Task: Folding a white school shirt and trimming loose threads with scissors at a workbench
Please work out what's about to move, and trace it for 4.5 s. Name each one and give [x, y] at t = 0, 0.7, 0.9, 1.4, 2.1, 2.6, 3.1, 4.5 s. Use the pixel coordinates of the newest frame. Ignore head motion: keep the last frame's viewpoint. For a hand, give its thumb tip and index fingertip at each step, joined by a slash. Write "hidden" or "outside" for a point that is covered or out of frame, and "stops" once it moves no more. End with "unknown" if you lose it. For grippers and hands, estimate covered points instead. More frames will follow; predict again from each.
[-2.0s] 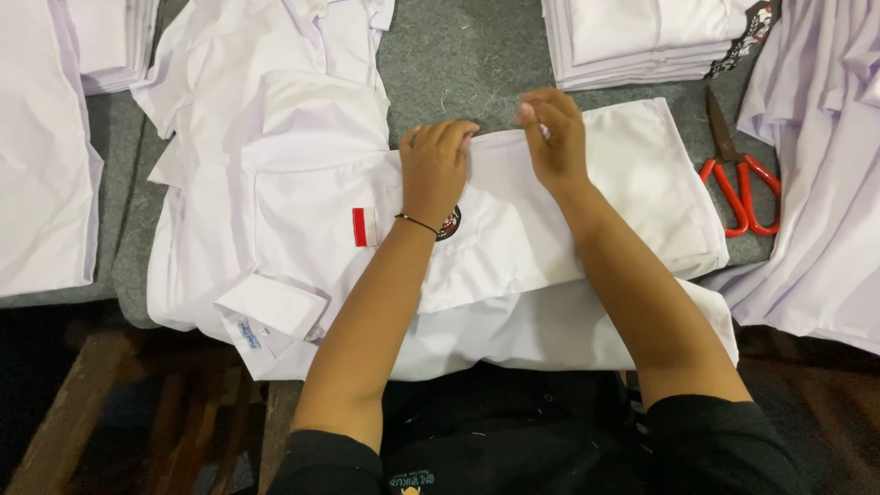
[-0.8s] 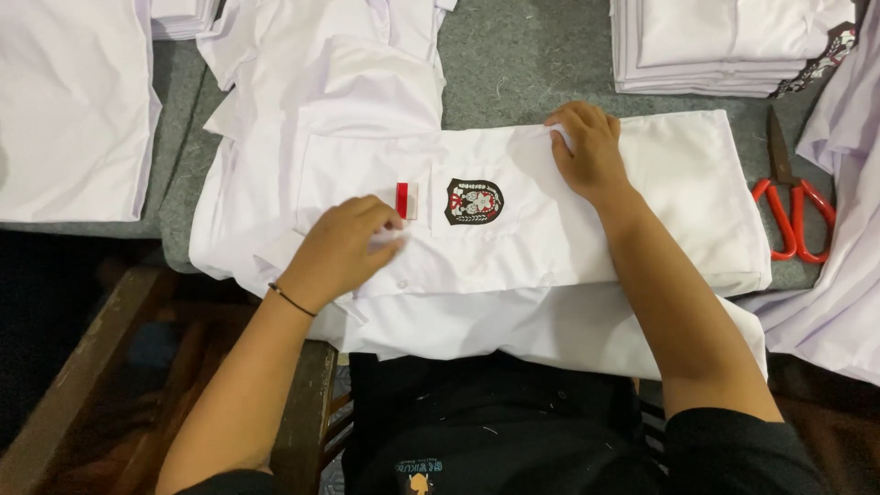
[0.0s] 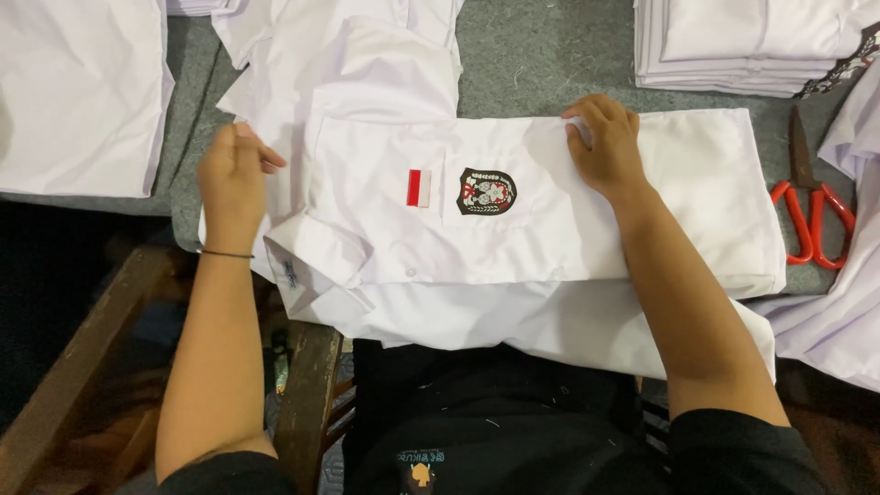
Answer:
left hand: [247, 131]/[267, 156] [402, 185]/[396, 142] [344, 124]/[313, 82] [371, 66]/[354, 25] [373, 10]/outside [382, 13]/outside [343, 12]/outside [336, 3]/outside
right hand: [572, 128]/[568, 122] [573, 129]/[569, 123] [573, 129]/[570, 123] [578, 130]/[571, 122] [574, 127]/[569, 118] [474, 30]/[476, 1] [475, 42]/[464, 33] outside/[441, 1]

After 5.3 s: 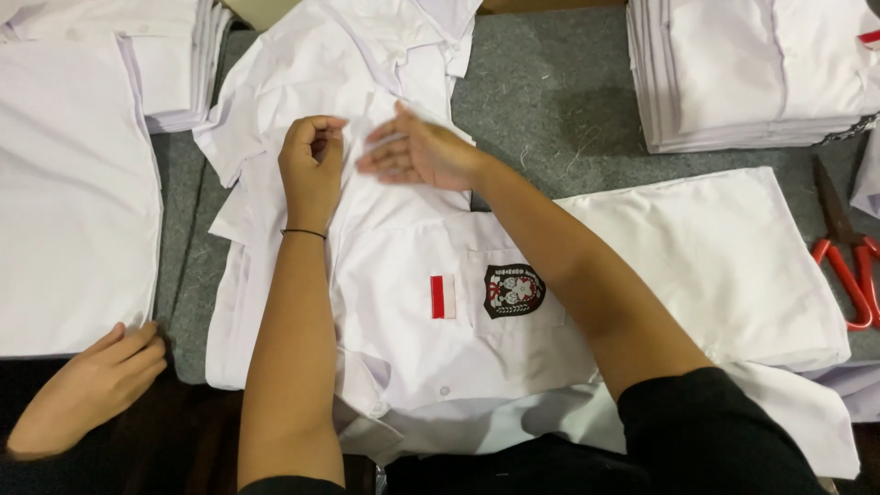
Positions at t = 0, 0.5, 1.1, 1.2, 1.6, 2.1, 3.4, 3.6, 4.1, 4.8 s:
white school shirt with crest and flag patch: [545, 362] [545, 365] [549, 361] [553, 364] [553, 364] [567, 376] [573, 381] stops
left hand: [331, 136]/[342, 128] [347, 142]/[346, 134] [368, 156]/[362, 136] [398, 168]/[394, 143] [572, 324]/[566, 269] [554, 329]/[546, 279] [548, 326]/[546, 280] [546, 326]/[544, 279] [545, 324]/[543, 278] [427, 273]/[414, 232]
right hand: [409, 93]/[375, 136] [439, 92]/[432, 95] [690, 210]/[652, 212] [764, 185]/[749, 182] [755, 233]/[722, 218] [806, 192]/[809, 179] [795, 175]/[795, 176] [823, 169]/[819, 168] [845, 166]/[842, 159] [792, 192]/[799, 181]

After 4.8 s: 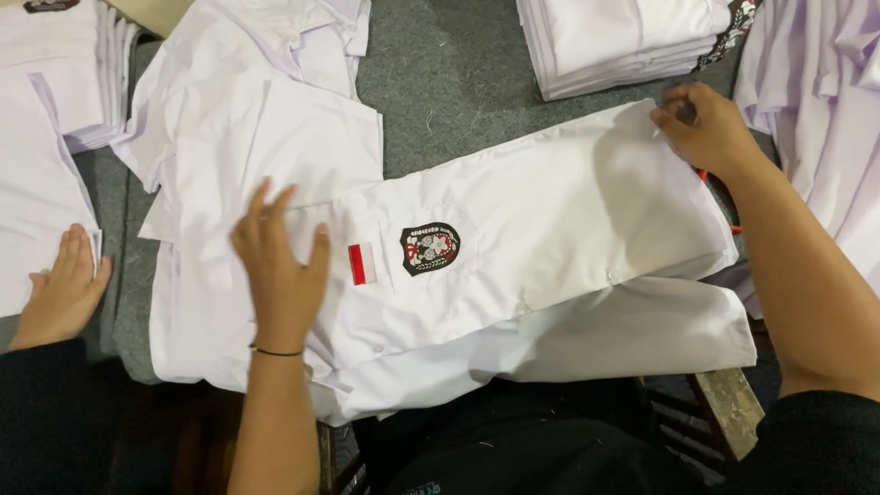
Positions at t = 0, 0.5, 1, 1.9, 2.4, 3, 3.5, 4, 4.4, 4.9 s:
white school shirt with crest and flag patch: [474, 308] [476, 309] [474, 308] [469, 311] [466, 307] [424, 201] [416, 230] [424, 240] [425, 247] [422, 268]
left hand: [317, 230]/[292, 193] [253, 235]/[239, 233] [274, 230]/[248, 209] [272, 259]/[243, 251] [225, 239]/[203, 266] [151, 129]/[89, 88] [304, 372]/[231, 343] [324, 394]/[275, 368] [286, 417]/[273, 386] [282, 456]/[281, 422]
right hand: [659, 111]/[668, 101] [666, 105]/[672, 118] [718, 68]/[729, 81] [701, 127]/[705, 125] [740, 115]/[747, 126] [701, 43]/[721, 23] [686, 234]/[716, 204] [707, 290]/[726, 237] [709, 296]/[727, 232] [714, 277]/[683, 254]

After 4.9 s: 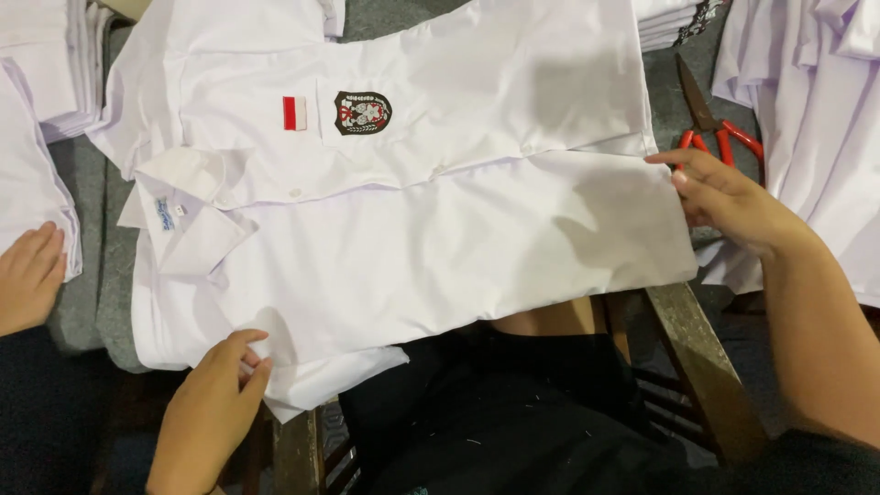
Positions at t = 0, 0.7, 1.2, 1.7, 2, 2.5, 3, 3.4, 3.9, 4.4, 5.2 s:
left hand: [271, 367]/[270, 340] [473, 304]/[481, 291] [493, 318]/[498, 308] [505, 333]/[513, 321] [501, 332]/[508, 320] [490, 323]/[497, 312] [483, 272]/[432, 214] [534, 285]/[529, 239] [576, 359]/[593, 323] [578, 389]/[573, 360] [527, 340]/[548, 308]
right hand: [672, 179]/[646, 166] [645, 189]/[630, 136] [650, 152]/[644, 139] [630, 134]/[645, 103] [634, 132]/[648, 105] [639, 111]/[654, 123] [536, 192]/[536, 157] [536, 205]/[521, 178] [533, 204]/[519, 180] [532, 199]/[516, 180] [526, 196]/[511, 177]

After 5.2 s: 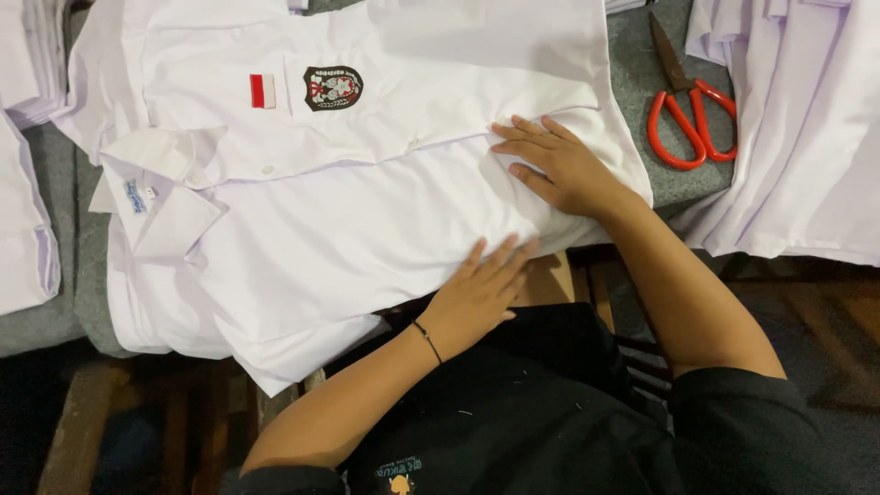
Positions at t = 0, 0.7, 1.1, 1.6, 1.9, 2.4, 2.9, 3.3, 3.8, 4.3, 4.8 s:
left hand: [517, 314]/[536, 281] [503, 322]/[513, 304] [490, 316]/[490, 297] [489, 307]/[487, 275] [491, 312]/[490, 283] [495, 307]/[498, 295] [448, 240]/[434, 207] [449, 248]/[430, 200] [433, 282]/[410, 227] [272, 323]/[242, 321] [233, 248]/[220, 239]
right hand: [509, 169]/[495, 151] [507, 169]/[493, 151] [506, 170]/[493, 152] [507, 171]/[494, 151] [508, 169]/[494, 151] [511, 165]/[497, 150] [478, 207]/[468, 168] [556, 175]/[561, 128] [601, 153]/[611, 105] [605, 149]/[613, 103] [609, 147]/[615, 101]

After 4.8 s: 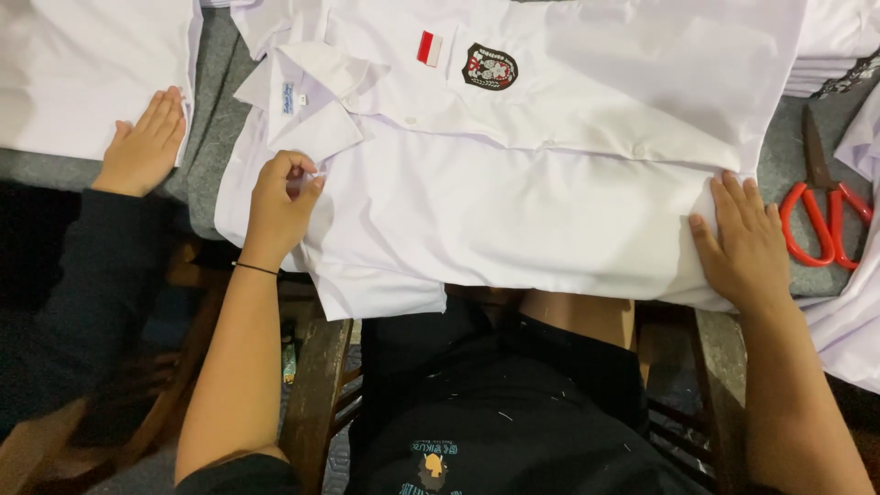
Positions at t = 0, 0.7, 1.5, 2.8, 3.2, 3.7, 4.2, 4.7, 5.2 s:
left hand: [317, 182]/[310, 170] [300, 191]/[287, 135] [388, 217]/[370, 174] [497, 231]/[490, 179] [342, 201]/[308, 165] [397, 241]/[384, 187] [295, 225]/[268, 206] [309, 226]/[292, 233] [310, 183]/[256, 146]
right hand: [696, 220]/[715, 180] [697, 221]/[715, 182] [700, 222]/[718, 183] [692, 215]/[709, 177] [689, 215]/[708, 177] [686, 214]/[706, 175] [693, 212]/[718, 172] [748, 142]/[777, 140] [744, 130]/[746, 143]

